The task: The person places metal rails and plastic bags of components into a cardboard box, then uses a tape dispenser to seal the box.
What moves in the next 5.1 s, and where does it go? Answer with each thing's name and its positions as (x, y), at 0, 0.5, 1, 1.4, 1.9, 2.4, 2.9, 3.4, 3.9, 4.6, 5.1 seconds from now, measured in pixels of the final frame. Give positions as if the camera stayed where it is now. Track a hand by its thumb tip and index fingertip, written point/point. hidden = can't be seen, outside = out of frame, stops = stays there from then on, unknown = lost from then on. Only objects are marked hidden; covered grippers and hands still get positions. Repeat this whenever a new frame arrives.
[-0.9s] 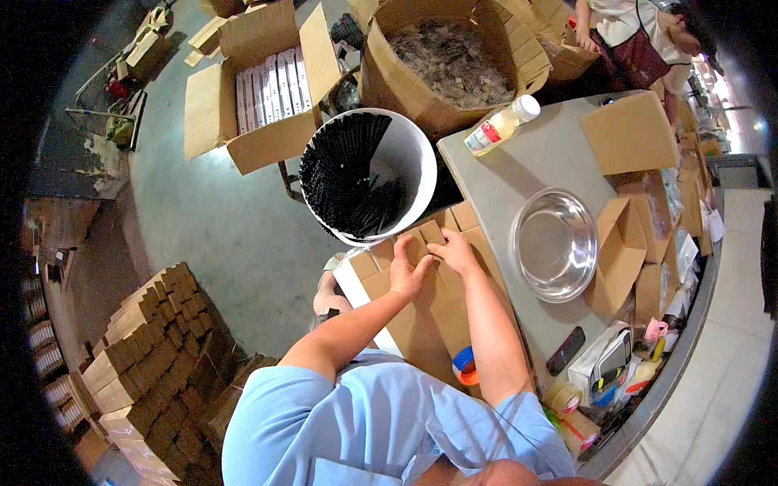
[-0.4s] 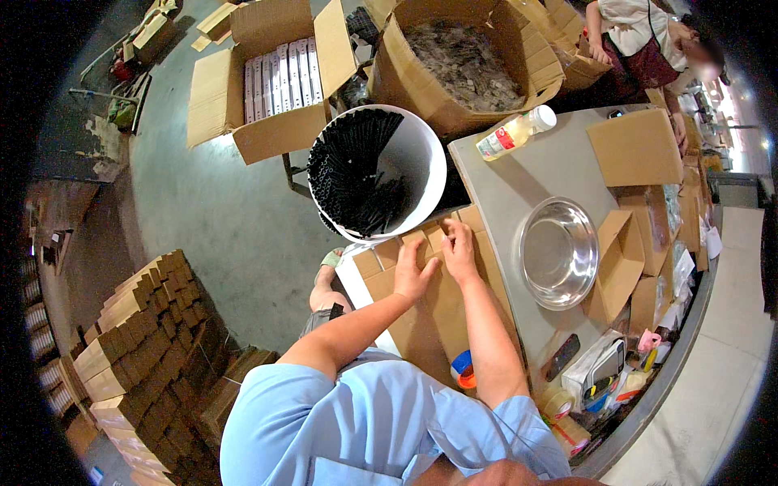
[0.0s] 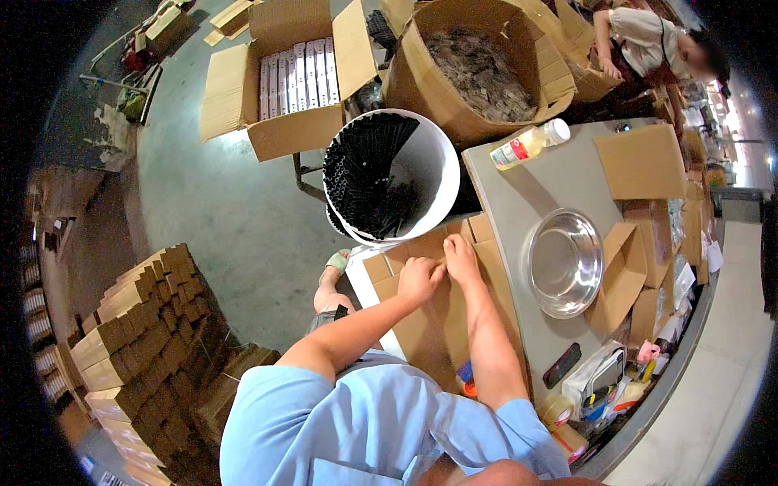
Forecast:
long narrow cardboard box: (453, 330) (458, 332) (456, 337) (455, 337) (457, 336) (462, 346) (465, 365) (436, 363) (433, 353) (426, 347) (434, 360)
blue and orange tape dispenser: (468, 378) (468, 378) (472, 311) (449, 298) (459, 320) (485, 365) (496, 414) (496, 414) (496, 414) (496, 414) (531, 442)
left hand: (444, 270)/(439, 268) (441, 274)/(430, 257) (442, 269)/(437, 261) (441, 258)/(440, 265) (428, 257)/(420, 258) (444, 275)/(437, 258) (430, 339)/(470, 334) (455, 360)/(473, 356) (458, 384)/(477, 378) (456, 383)/(454, 376) (468, 386)/(456, 377)
right hand: (446, 240)/(448, 245) (480, 306)/(491, 297) (454, 334)/(473, 335) (449, 317)/(465, 293) (459, 334)/(467, 304) (477, 378)/(481, 349) (504, 406)/(515, 400) (455, 394)/(471, 408) (452, 386)/(452, 393) (433, 375)/(457, 355) (491, 424)/(491, 419)

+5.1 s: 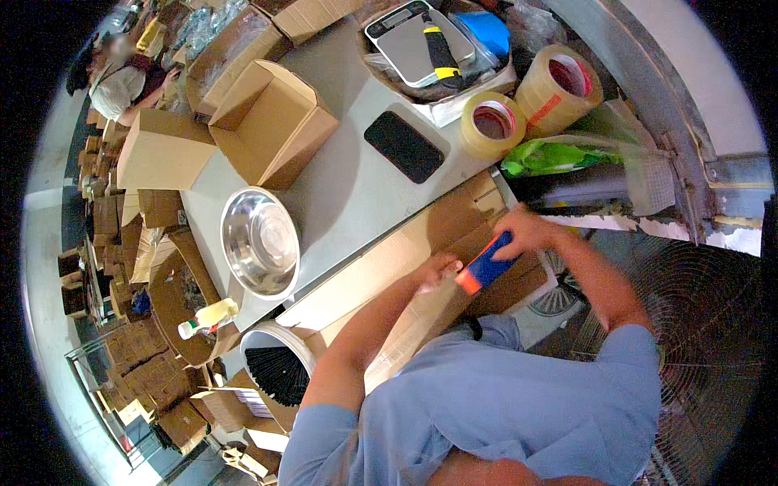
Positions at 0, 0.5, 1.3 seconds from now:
long narrow cardboard box: (415, 326) (410, 332) (401, 335)
blue and orange tape dispenser: (485, 264) (477, 262) (488, 279)
left hand: (461, 266)/(456, 272) (474, 295)/(468, 279) (411, 352)/(390, 331)
right hand: (495, 263)/(499, 248) (475, 264)/(488, 248) (498, 279)/(501, 261)

